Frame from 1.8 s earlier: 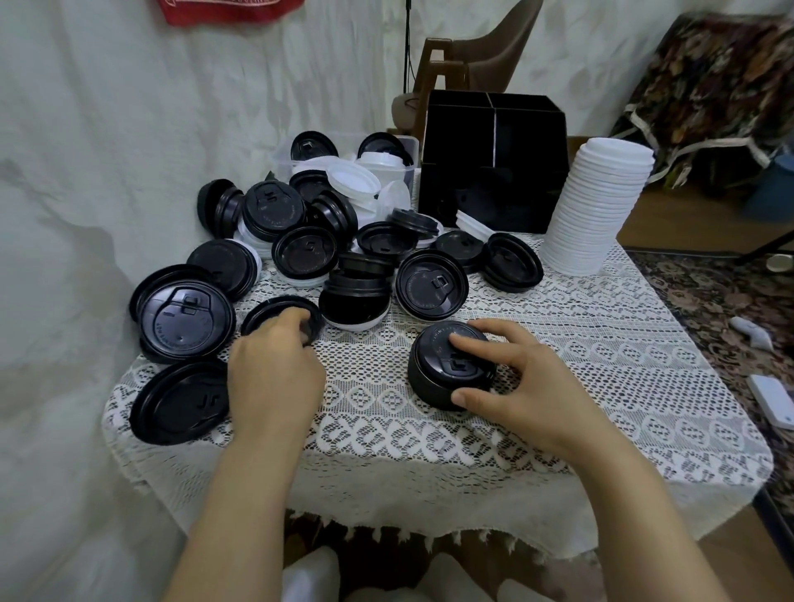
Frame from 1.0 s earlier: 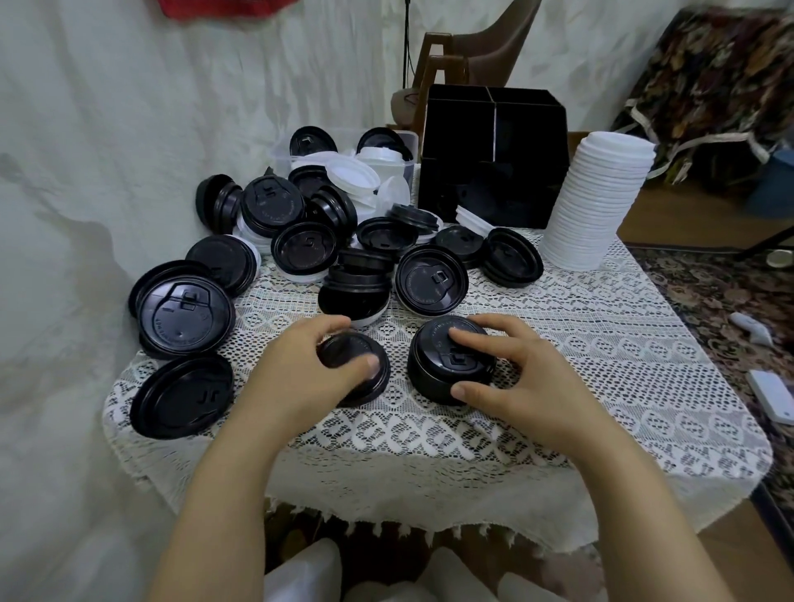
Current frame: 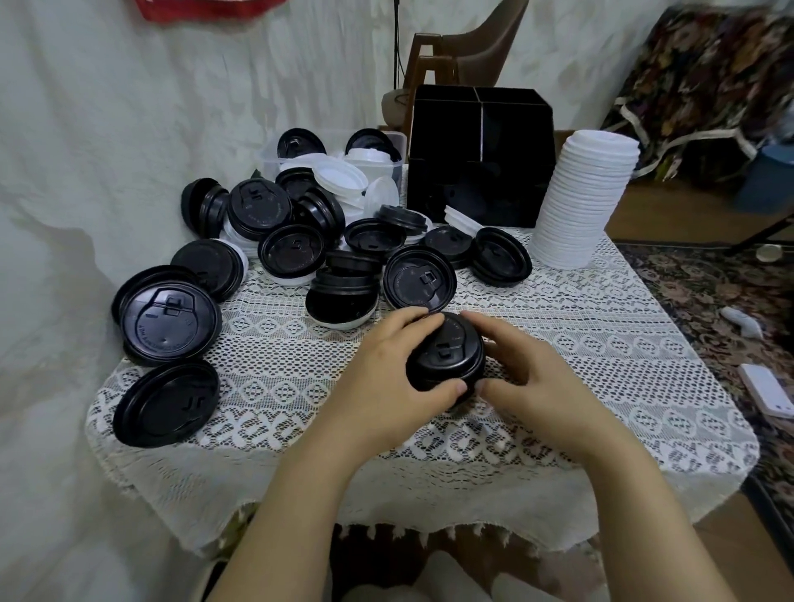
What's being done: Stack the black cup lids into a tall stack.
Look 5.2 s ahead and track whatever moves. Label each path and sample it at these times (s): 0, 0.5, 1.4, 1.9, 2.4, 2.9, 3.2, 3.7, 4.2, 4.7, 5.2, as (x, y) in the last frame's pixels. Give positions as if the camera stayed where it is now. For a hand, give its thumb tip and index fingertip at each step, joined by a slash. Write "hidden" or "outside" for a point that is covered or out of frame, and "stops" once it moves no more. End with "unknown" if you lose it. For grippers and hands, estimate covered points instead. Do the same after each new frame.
black cup lid: (444, 350) (443, 352) (426, 347) (426, 347) (426, 347) (426, 347) (426, 347) (426, 347) hidden hidden hidden
black cup lid: (500, 254) (500, 254) (500, 254) (502, 270) (526, 259) (508, 368) (503, 368) (516, 323) (433, 346) stops
left hand: (463, 380)/(446, 303) (463, 379)/(451, 308) (438, 379)/(434, 311) (441, 378)/(434, 308) (442, 376)/(435, 309) (443, 376)/(437, 309) (446, 377)/(438, 309) (441, 397)/(410, 287) (448, 398)/(409, 287) (334, 308)/(331, 284) (351, 303)/(336, 271)
right hand: (474, 384)/(456, 313) (471, 371)/(457, 314) (485, 289)/(488, 269) (513, 295)/(502, 280) (546, 277)/(543, 264) (539, 323)/(531, 296) (465, 387)/(520, 307) (487, 350)/(515, 283) (417, 380)/(427, 300) stops

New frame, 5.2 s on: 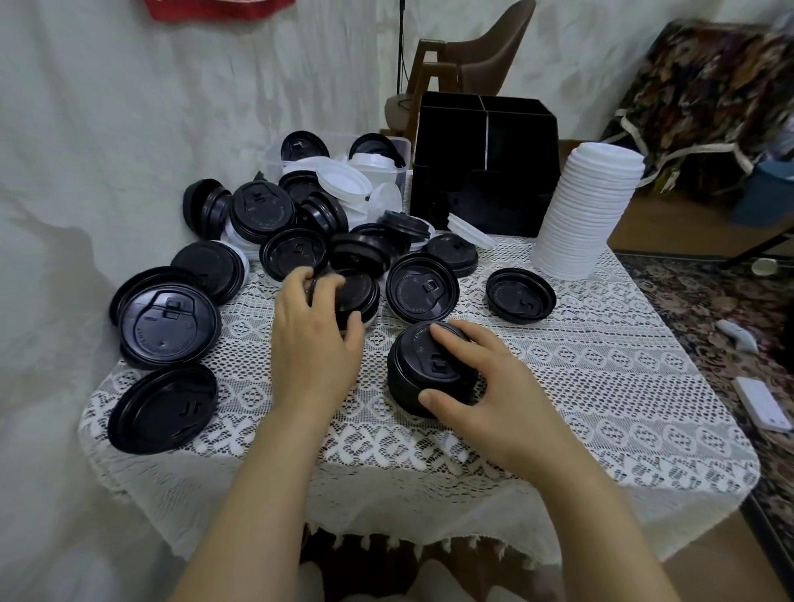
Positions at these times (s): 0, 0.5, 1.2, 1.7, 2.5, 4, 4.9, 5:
black cup lid: (344, 294) (350, 307) (325, 342) (339, 365) (357, 338) (440, 353) stops
black cup lid: (520, 295) (520, 295) (520, 295) (520, 295) (520, 295) (520, 295) (534, 302) (538, 301)
left hand: (353, 310)/(339, 277) (385, 319)/(333, 264) (370, 334)/(337, 323) (369, 391)/(333, 310) (383, 366)/(369, 299) (433, 386)/(431, 303) (432, 382)/(432, 302) (432, 380)/(431, 302)
right hand: (418, 387)/(427, 313) (418, 389)/(428, 314) (419, 390)/(427, 316) (420, 389)/(428, 318) (417, 397)/(428, 318) (438, 387)/(440, 319) (523, 328)/(524, 316) (525, 324)/(530, 316)

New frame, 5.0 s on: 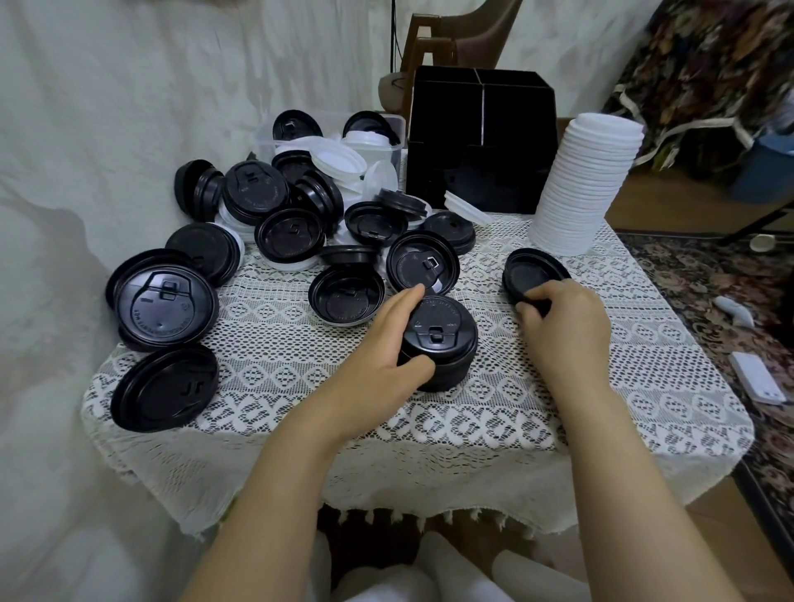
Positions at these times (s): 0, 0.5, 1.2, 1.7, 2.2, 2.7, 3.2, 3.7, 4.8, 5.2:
black cup lid: (536, 276) (561, 269) (516, 346) (514, 348) (519, 330) (450, 317) (435, 324) stops
black cup lid: (346, 294) (346, 294) (346, 294) (346, 294) (346, 294) (346, 294) (346, 294) (330, 286) (294, 263) (342, 360)
white cup lid: (346, 323) (346, 323) (346, 323) (346, 323) (346, 323) (347, 315) (348, 308) (349, 302) (295, 293) (295, 293)
left hand: (431, 354)/(428, 278) (431, 355)/(428, 279) (431, 354)/(430, 278) (432, 354)/(431, 277) (454, 365)/(430, 279) (453, 370)/(407, 267) (405, 349)/(397, 265) (341, 306)/(338, 306) (265, 249)/(282, 239) (338, 293)/(345, 309)
right hand: (523, 299)/(528, 292) (555, 278)/(560, 277) (531, 322)/(511, 334) (530, 336)/(535, 304) (503, 354)/(516, 285) (437, 345)/(443, 273) (427, 352)/(426, 285) stops

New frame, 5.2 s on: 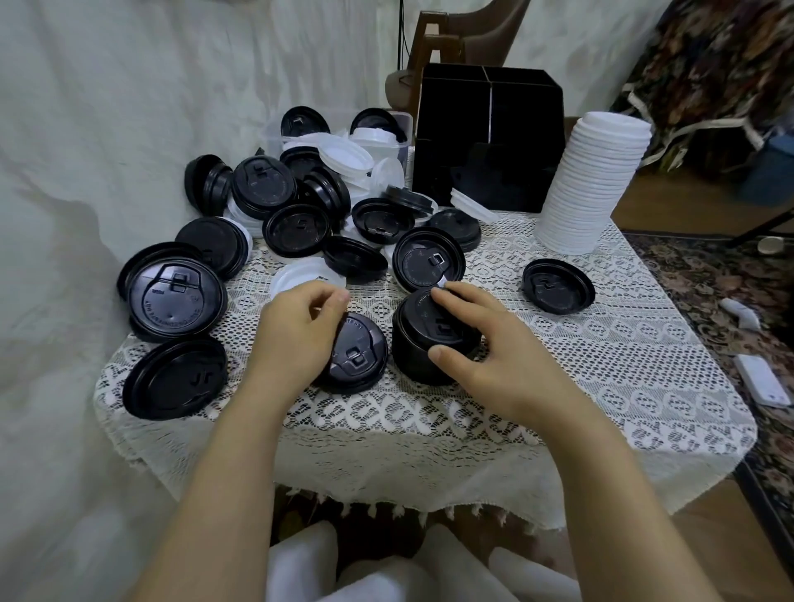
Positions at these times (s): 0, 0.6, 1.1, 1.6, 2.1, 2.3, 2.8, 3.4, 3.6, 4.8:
black cup lid: (349, 353) (350, 310) (441, 311) (447, 316) (445, 316) (445, 316) (445, 316) (445, 316) hidden hidden
black cup lid: (558, 285) (558, 285) (558, 285) (558, 285) (557, 288) (547, 284) (528, 337) (530, 292) (473, 292) (443, 311)
left hand: (345, 287)/(351, 303) (371, 329)/(348, 264) (452, 346)/(448, 269) (466, 342)/(454, 287) (464, 345)/(452, 286) (464, 343)/(452, 285) (464, 344)/(451, 287) (474, 347)/(455, 283) (478, 352)/(435, 259) (330, 299)/(342, 291)
right hand: (428, 344)/(428, 280) (425, 351)/(438, 282) (449, 362)/(468, 273) (461, 349)/(446, 286) (539, 318)/(539, 298) (551, 281)/(544, 273) (537, 276)/(543, 253) (493, 314)/(529, 254) (456, 324)/(468, 255) (427, 348)/(430, 277)

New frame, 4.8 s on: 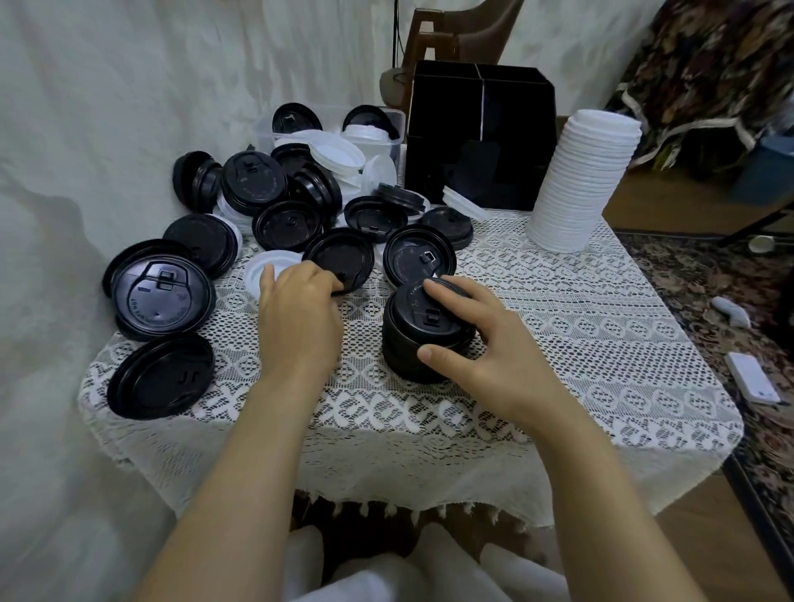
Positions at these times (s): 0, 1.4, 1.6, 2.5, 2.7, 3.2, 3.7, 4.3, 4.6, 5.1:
stack of black cup lids: (426, 338) (426, 338) (426, 338) (426, 338) (428, 337) (352, 315) (362, 318) (369, 322) stops
black cup lid: (339, 261) (344, 309) (352, 272) (429, 304) (430, 306) (357, 290) (373, 293) stops
black cup lid: (418, 256) (418, 256) (418, 256) (418, 256) (418, 256) (418, 256) (475, 267) (505, 260) (518, 238) (461, 310)
black lid nested in a white lid: hidden hidden hidden hidden hidden hidden hidden (482, 277) (499, 269) (499, 269)
left hand: (320, 298)/(332, 289) (369, 336)/(337, 287) (383, 299)/(324, 229) (460, 339)/(412, 267) (465, 342)/(415, 274) (387, 324)/(351, 260) (401, 326)/(365, 260) stops
right hand: (416, 346)/(420, 274) (417, 351)/(420, 278) (417, 355)/(431, 273) (445, 328)/(443, 264) (446, 326)/(437, 270) (424, 288)/(416, 250) (457, 304)/(460, 296) (506, 281)/(507, 266) (502, 258)/(506, 259) (485, 294)/(487, 279)

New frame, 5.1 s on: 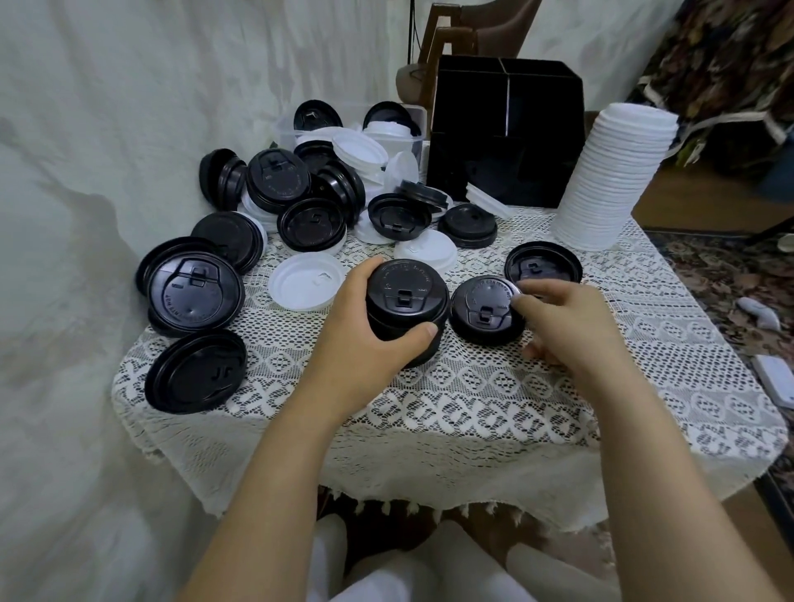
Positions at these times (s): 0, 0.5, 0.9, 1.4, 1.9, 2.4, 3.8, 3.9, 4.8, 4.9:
black cup lid: (488, 309) (490, 275) (426, 290) (424, 291) (423, 294) (423, 294) (423, 294) (423, 294) hidden hidden
black cup lid: (196, 370) (196, 370) (196, 370) (196, 370) (196, 370) (200, 369) (326, 291) (338, 278) (420, 289) (420, 289)
left hand: (432, 325)/(397, 258) (436, 328)/(394, 258) (454, 338)/(408, 261) (436, 316)/(399, 250) (397, 327)/(385, 257) (255, 346)/(274, 298) (349, 308)/(306, 248) (367, 297)/(314, 229) (438, 311)/(402, 248) (440, 310)/(400, 247)
right hand: (514, 292)/(514, 278) (469, 297)/(494, 249) (418, 328)/(416, 265) (428, 307)/(410, 271) (425, 319)/(409, 275) (424, 317)/(408, 273) (429, 319)/(409, 279) (431, 320)/(417, 270) (450, 334)/(433, 249) (454, 325)/(434, 248)

